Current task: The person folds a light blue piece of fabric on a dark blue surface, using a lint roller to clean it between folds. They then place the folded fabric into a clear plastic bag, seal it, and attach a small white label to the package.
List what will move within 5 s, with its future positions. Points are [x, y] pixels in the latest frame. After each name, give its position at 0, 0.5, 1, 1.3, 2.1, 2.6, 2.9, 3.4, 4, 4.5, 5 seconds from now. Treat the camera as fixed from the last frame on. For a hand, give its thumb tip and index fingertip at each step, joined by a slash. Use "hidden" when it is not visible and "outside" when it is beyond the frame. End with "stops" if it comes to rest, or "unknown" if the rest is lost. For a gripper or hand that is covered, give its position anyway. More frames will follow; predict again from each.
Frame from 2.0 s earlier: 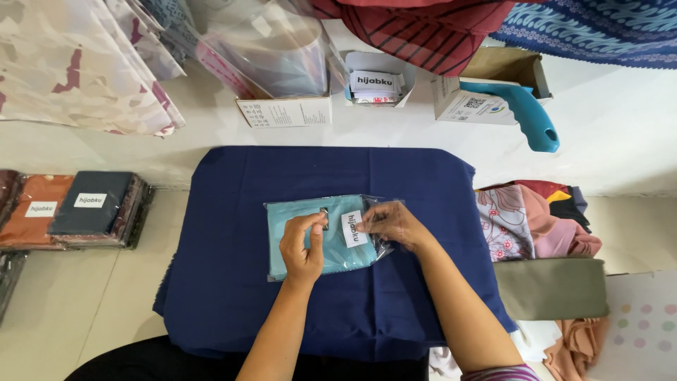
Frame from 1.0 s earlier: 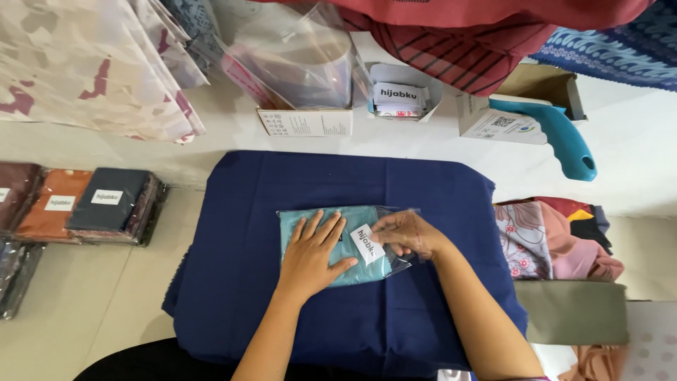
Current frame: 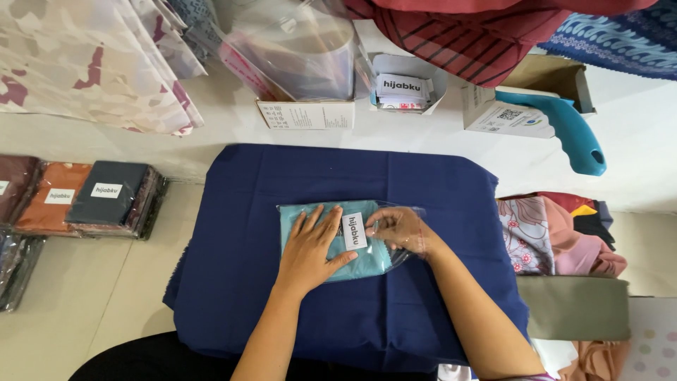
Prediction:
white hijabku label: [354, 231] [353, 232] [348, 233] [349, 232] [350, 232] [343, 231] stops
left hand: [356, 253]/[338, 208] [356, 253]/[339, 208] [356, 253]/[339, 208] [356, 253]/[339, 207] [355, 251]/[339, 206] [356, 250]/[338, 204] [355, 248]/[338, 204] [356, 248]/[339, 204] [349, 240]/[334, 201] stops
right hand: [369, 235]/[368, 224] [366, 234]/[368, 226] [362, 237]/[368, 228] [364, 234]/[369, 225] [367, 237]/[365, 224] [367, 234]/[358, 223] stops

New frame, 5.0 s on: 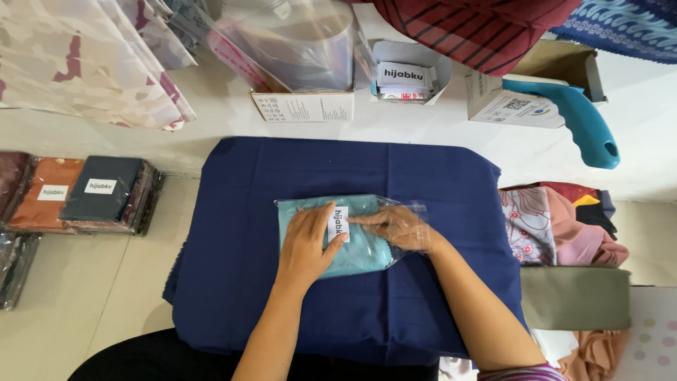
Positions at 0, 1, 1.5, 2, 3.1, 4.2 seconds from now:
light blue fabric in clear plastic bag: [340, 235] [339, 234] [340, 236] [341, 236] [341, 233] [360, 188]
white hijabku label: [337, 224] [335, 224] [335, 224] [333, 225] [334, 221] [342, 195]
left hand: [348, 232]/[333, 200] [351, 239]/[332, 208] [353, 241]/[334, 209] [351, 243]/[335, 207] [331, 232]/[328, 202] [345, 189]/[346, 167]
right hand: [366, 226]/[354, 220] [367, 228]/[350, 224] [369, 228]/[346, 222] [405, 229]/[381, 224] [336, 234]/[351, 200] [396, 219]/[434, 175]

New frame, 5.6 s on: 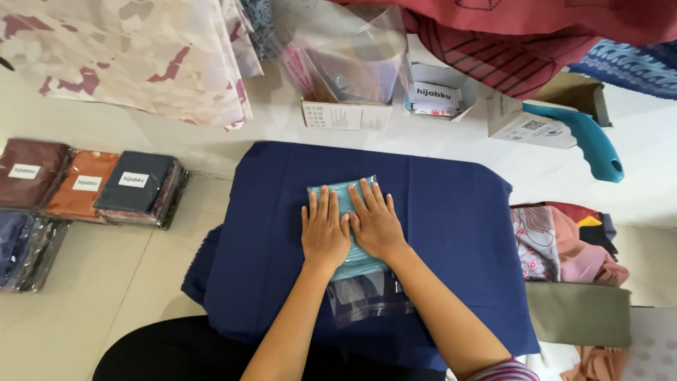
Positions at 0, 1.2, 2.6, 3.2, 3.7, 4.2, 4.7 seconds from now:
left hand: [346, 217]/[333, 192] [334, 270]/[344, 256] [328, 283]/[324, 282] [322, 258]/[320, 267] [323, 255]/[316, 266] [321, 246]/[310, 237] [358, 217]/[343, 192]
right hand: [353, 216]/[350, 188] [393, 260]/[382, 238] [400, 267]/[395, 266] [395, 243]/[393, 251] [392, 242]/[394, 251] [389, 242]/[393, 250] [391, 242]/[394, 238]

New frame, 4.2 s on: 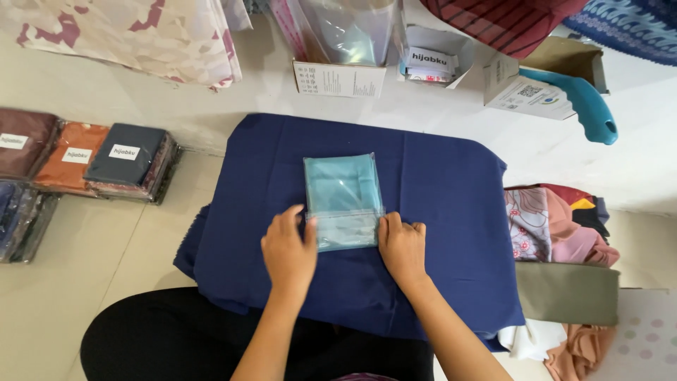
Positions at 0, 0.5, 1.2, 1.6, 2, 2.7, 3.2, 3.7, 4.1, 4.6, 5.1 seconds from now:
left hand: [313, 219]/[302, 209] [352, 192]/[336, 166] [349, 192]/[342, 164] [349, 192]/[341, 165] stops
right hand: [383, 218]/[387, 226] [385, 216]/[388, 212] [350, 190]/[354, 163] stops

